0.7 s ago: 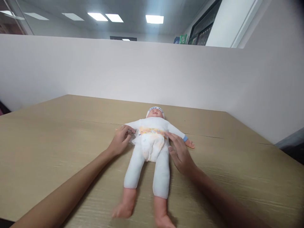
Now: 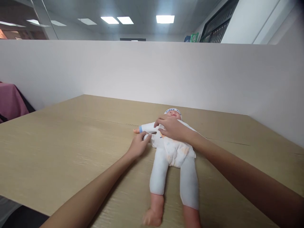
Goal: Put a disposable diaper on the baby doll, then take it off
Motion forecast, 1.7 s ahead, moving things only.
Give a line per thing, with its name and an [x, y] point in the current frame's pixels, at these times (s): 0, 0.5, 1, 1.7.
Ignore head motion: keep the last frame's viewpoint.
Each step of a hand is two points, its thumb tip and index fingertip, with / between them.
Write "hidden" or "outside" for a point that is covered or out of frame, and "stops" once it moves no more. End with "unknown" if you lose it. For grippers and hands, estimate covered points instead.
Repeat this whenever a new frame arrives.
left hand: [151, 134]/[148, 142] [154, 131]/[152, 138] [164, 130]/[161, 137] [154, 128]/[150, 136]
right hand: [162, 129]/[156, 130] [157, 140]/[163, 146] [175, 127]/[173, 129] [165, 139]/[159, 135]

